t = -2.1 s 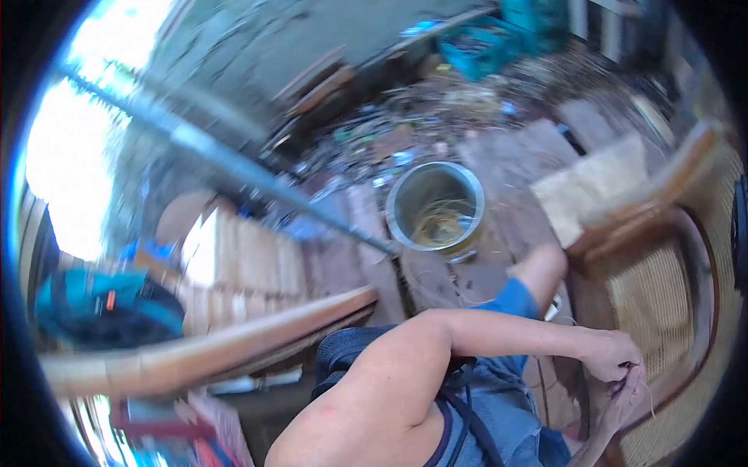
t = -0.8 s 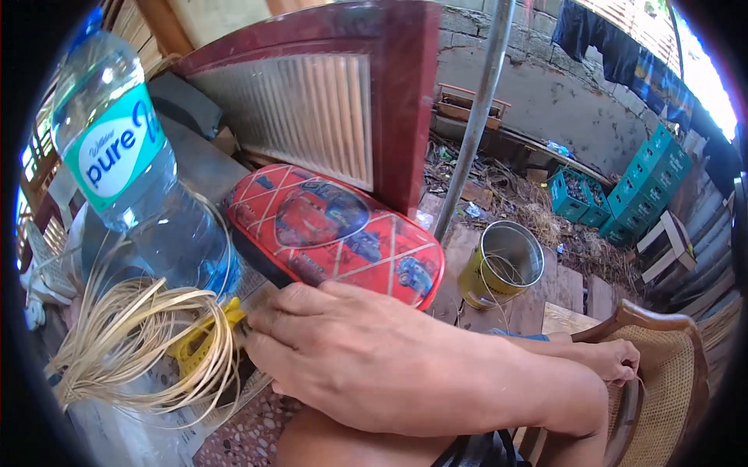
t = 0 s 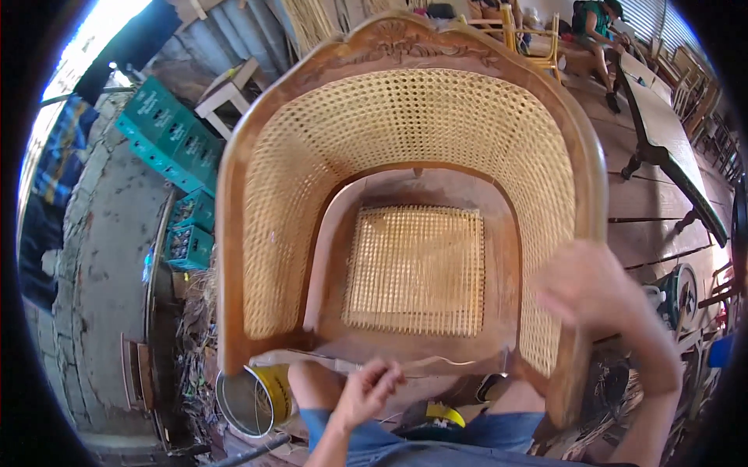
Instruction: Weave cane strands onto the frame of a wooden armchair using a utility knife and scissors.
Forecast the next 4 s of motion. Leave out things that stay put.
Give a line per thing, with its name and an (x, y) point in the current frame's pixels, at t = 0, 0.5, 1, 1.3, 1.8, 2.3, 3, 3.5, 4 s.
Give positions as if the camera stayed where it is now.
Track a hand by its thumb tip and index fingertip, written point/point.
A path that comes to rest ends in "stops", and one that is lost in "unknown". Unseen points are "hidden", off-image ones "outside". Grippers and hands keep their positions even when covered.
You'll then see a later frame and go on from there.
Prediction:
single long cane strand: (421, 362) (466, 406) (590, 424) (569, 460) hidden hidden hidden hidden hidden
left hand: (395, 370)/(400, 371) (449, 408)/(443, 403) (575, 407)/(558, 403) (574, 452)/(563, 446) (568, 451)/(557, 444) (565, 446)/(554, 439) (566, 441)/(555, 434) (560, 437)/(550, 430) (582, 450)/(570, 447)
right hand: (539, 302)/(538, 292) (526, 315)/(516, 288) unknown

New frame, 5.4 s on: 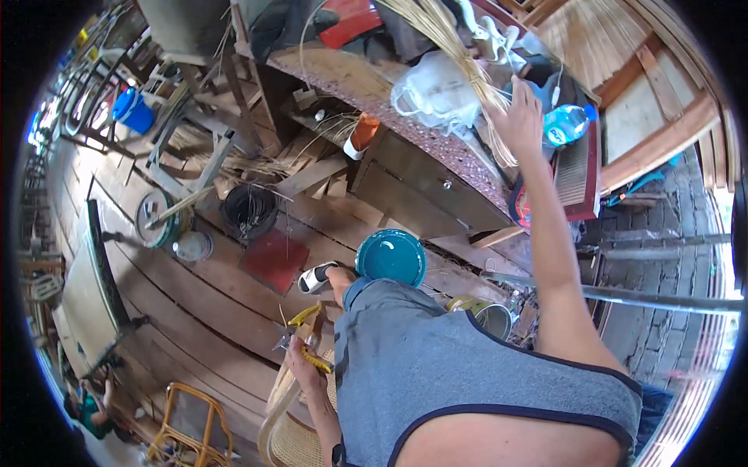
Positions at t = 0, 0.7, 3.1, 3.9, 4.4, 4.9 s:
yellow-handled scissors: (299, 336) (313, 334) (318, 318) (340, 396) (348, 389) (367, 355)
small metal utility knife: hidden hidden hidden (343, 400) (386, 396) (359, 369)
single long cane strand: hidden hidden (309, 327) (359, 415) (364, 397) (376, 396)
bundle of cane strands: (464, 64) (471, 61) (423, 32) hidden hidden hidden
left hand: (292, 336)/(302, 342) (306, 338)/(314, 344) (320, 322)/(330, 329) (344, 396)/(345, 388) (377, 397)/(375, 389) (375, 392)/(371, 385)
right hand: (484, 107)/(510, 81) (489, 79)/(492, 72) (327, 295)/(325, 290) (319, 404)/(312, 401) (342, 404)/(337, 402) (374, 367)/(372, 368)

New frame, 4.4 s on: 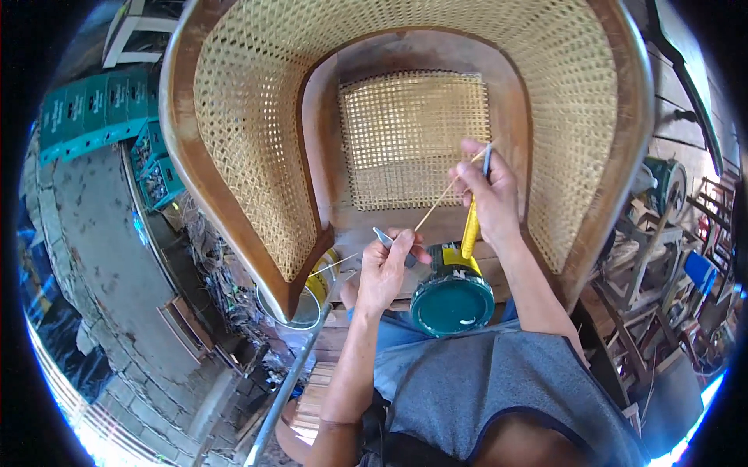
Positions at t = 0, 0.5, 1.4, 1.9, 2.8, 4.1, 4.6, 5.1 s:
yellow-handled scissors: (472, 222) (450, 259) (452, 314) (455, 299) (485, 215) (492, 150) (423, 293) (440, 279)
small metal utility knife: (390, 243) (446, 228) (494, 266) (497, 251) (522, 161) (510, 112) (419, 253) (428, 236)
single long cane strand: (428, 215) (417, 243) (394, 297) (380, 302) (361, 271) (344, 249) (371, 262) (384, 277)
left hand: (408, 233)/(419, 241) (400, 211)/(410, 210) (354, 320)/(353, 307) (335, 334)/(333, 323) (315, 326)/(313, 317) (299, 329)/(301, 322) (368, 289)/(370, 285) (357, 307)/(361, 303)
right hand: (459, 171)/(459, 153) (427, 243)/(424, 231) (467, 269)/(467, 265) (472, 253)/(471, 252) (506, 154)/(507, 151) (500, 92)/(502, 97) (408, 255)/(402, 245) (414, 249)/(414, 243)

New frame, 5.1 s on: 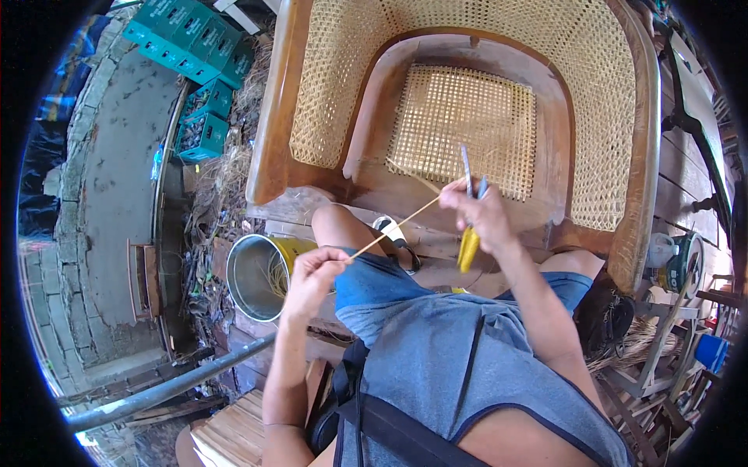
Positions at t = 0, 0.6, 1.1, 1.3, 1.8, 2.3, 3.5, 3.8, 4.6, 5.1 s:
yellow-handled scissors: (470, 239) (492, 224) (529, 204) (534, 223) (446, 276) (430, 289) (535, 175) stops
small metal utility knife: (467, 174) (486, 164) (507, 152) (505, 166) (500, 175) (500, 175) (487, 160) (489, 168) (423, 202) (385, 165)
single long cane strand: (395, 228) (441, 202) (369, 184) (409, 196) (431, 219) (416, 270) (348, 286) (307, 276) (313, 292) (312, 273)
left hand: (342, 266)/(350, 265) (414, 215)/(417, 210) (341, 225)/(349, 230) (389, 222)/(397, 222) (400, 237)/(402, 241) (401, 280)/(399, 282) (445, 285)/(447, 283) (401, 236)/(405, 228) (410, 213)/(407, 213) (380, 178)/(378, 177)
right hand: (446, 194)/(446, 194) (471, 175)/(472, 178) (499, 164)/(508, 162) (511, 167)/(521, 158) (439, 284)/(427, 260) (423, 297)/(417, 288) (498, 173)/(500, 155) (499, 177)/(496, 167) (423, 211)/(432, 211) (413, 167)/(409, 167)

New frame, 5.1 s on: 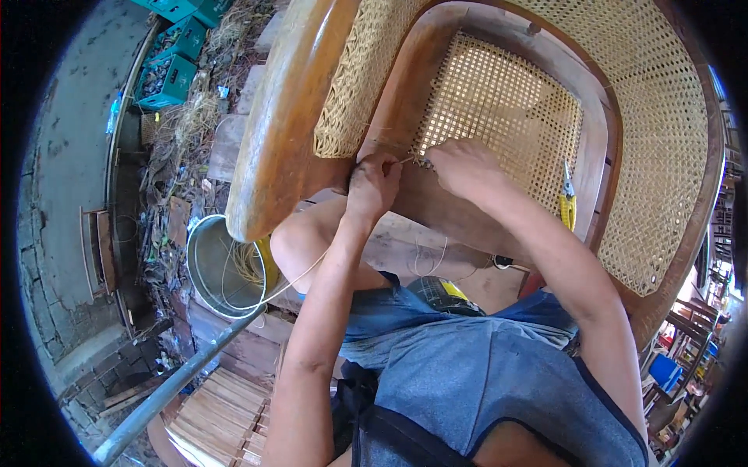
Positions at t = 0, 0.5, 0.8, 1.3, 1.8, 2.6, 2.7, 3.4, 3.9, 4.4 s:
small metal utility knife: (425, 160) (427, 160) (429, 160) (424, 156) (423, 156) hidden hidden (432, 155) (437, 149) (524, 159)
single long cane strand: (302, 277) (310, 275) (315, 267) (322, 261) (325, 257) (323, 216) (319, 215) (313, 219) (314, 216) (319, 212)
left hand: (398, 164)/(393, 161) (400, 159)/(396, 159) (403, 159)/(398, 158) (404, 160)/(403, 157) (408, 159)/(407, 156) (429, 135)/(434, 135) (422, 138)/(424, 140) (412, 147)/(406, 150) (425, 154)/(417, 154) (417, 155)/(412, 154)
right hand: (447, 162)/(439, 158) (448, 163)/(445, 160) (450, 166)/(444, 164) (442, 155)/(441, 153) (442, 150)/(442, 144) (464, 131)/(488, 138) (456, 144)/(472, 144) (448, 149)/(445, 147) (446, 142)/(453, 140) (459, 152)/(478, 152)

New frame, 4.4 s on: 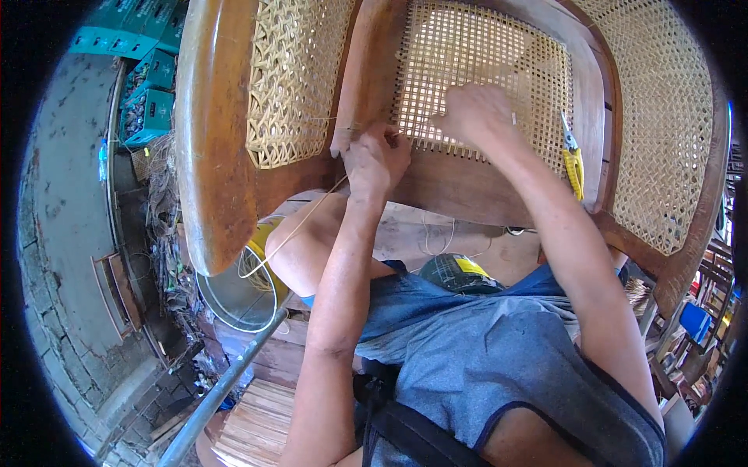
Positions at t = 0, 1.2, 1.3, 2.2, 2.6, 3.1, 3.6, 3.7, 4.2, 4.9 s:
small metal utility knife: (512, 118) (422, 127) (420, 127) (420, 122) (438, 121) (458, 120) (479, 120) (460, 96) (516, 83) (562, 77)
single long cane strand: (309, 215) (307, 212) (310, 213) (308, 211) (276, 250) (311, 223) (322, 201) (312, 212) (389, 147) (389, 148)
left hand: (397, 136)/(392, 136) (395, 125)/(391, 131) (395, 125)/(391, 131) (410, 121)/(402, 122) (417, 133)/(410, 134) (430, 130)/(422, 131) (385, 149)/(376, 150) (382, 147)/(375, 151) (371, 153)/(369, 158) (375, 154)/(370, 156)
right hand: (441, 124)/(462, 119) (441, 122)/(442, 119) (437, 122)/(437, 117) (433, 106)/(428, 97) (436, 115)/(447, 104) (472, 89)/(498, 86) (438, 105)/(432, 108) (427, 112)/(423, 111) (456, 104)/(458, 100) (560, 40)/(559, 46)

